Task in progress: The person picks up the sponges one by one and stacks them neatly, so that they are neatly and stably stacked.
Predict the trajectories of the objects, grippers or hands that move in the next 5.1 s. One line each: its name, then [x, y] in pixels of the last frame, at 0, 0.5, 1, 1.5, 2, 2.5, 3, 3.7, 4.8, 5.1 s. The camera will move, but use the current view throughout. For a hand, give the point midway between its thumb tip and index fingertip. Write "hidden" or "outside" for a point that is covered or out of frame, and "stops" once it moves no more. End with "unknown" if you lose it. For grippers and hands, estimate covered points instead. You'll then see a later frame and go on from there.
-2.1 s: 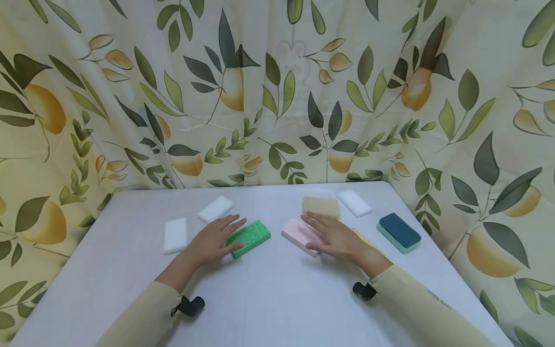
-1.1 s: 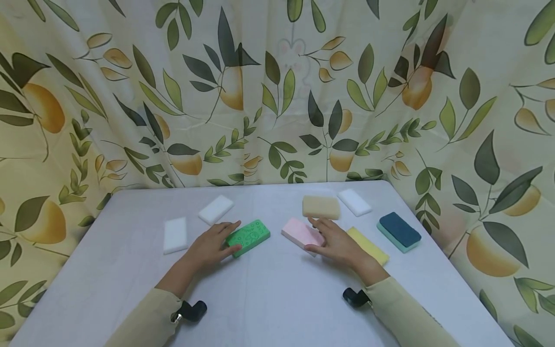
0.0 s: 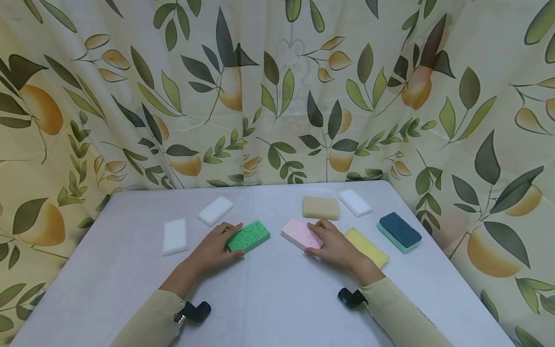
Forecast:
green sponge: [248, 238] [248, 238] [248, 238] [248, 237] [248, 237] [249, 239] [253, 243] [264, 249] [273, 253] [276, 254]
left hand: [254, 238] [254, 239] [254, 240] [254, 240] [253, 240] [254, 241] [257, 244] [269, 249] [279, 253] [281, 253]

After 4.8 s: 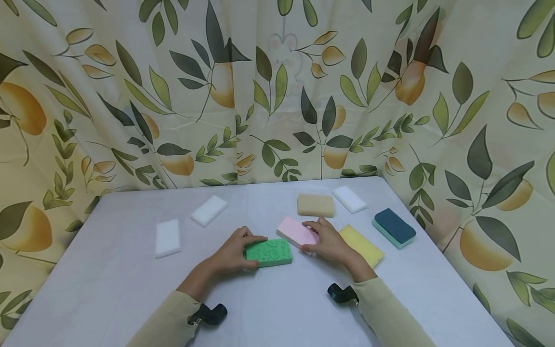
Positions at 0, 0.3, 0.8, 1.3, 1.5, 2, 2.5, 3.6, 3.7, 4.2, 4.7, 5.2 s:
pink sponge: [297, 233] [297, 233] [297, 233] [297, 233] [297, 233] [297, 233] [297, 233] [301, 226] [301, 226] [296, 228] [289, 231] [285, 234]

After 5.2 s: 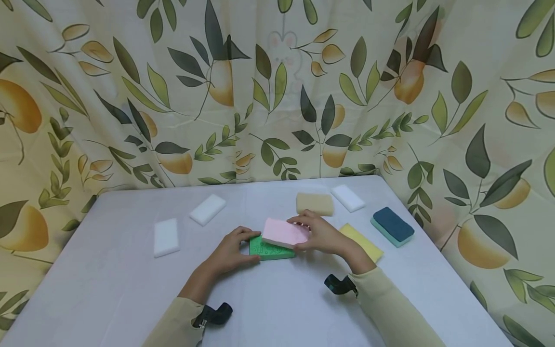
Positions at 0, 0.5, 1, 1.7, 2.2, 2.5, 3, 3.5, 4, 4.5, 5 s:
pink sponge: [284, 233] [281, 237] [278, 239] [274, 240] stops
right hand: [300, 235] [296, 238] [292, 239] [288, 240] stops

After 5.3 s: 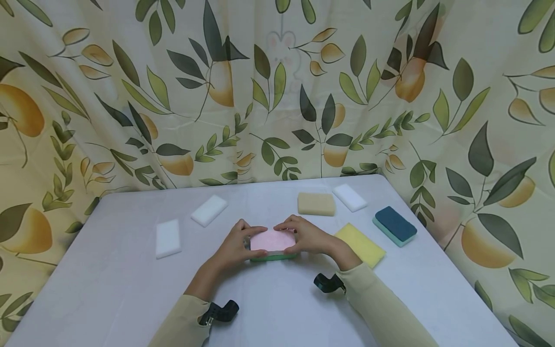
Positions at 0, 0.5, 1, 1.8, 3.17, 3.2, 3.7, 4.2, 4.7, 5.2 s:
right hand: [288, 241] [291, 241] [304, 239] [359, 235] [372, 248] [372, 248] [371, 248] [370, 247] [367, 246] [364, 242]

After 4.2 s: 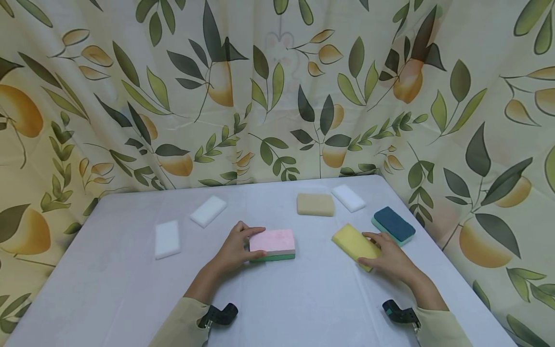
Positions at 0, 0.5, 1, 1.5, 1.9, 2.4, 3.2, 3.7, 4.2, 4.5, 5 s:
yellow sponge: [356, 246] [354, 244] [350, 242] [343, 236] [336, 230] [325, 226] [311, 227] [303, 226] [298, 229] [295, 230] [290, 232]
right hand: [369, 247] [366, 246] [363, 242] [355, 235] [348, 228] [339, 225] [324, 225] [317, 226] [312, 228] [309, 230] [305, 231]

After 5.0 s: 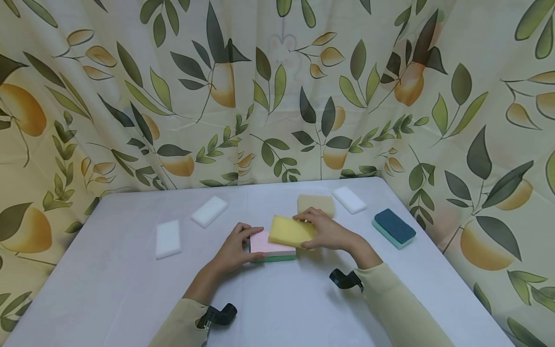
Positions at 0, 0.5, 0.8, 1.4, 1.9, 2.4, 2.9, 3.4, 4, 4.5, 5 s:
pink sponge: [267, 246] [261, 247] [258, 247] [268, 253] [272, 255] stops
yellow sponge: [291, 232] [286, 234] [284, 235] [278, 237] stops
right hand: [306, 232] [300, 233] [298, 234] [293, 236] [289, 237] [287, 236] [287, 236] [287, 236] [288, 236] [290, 234] [309, 209]

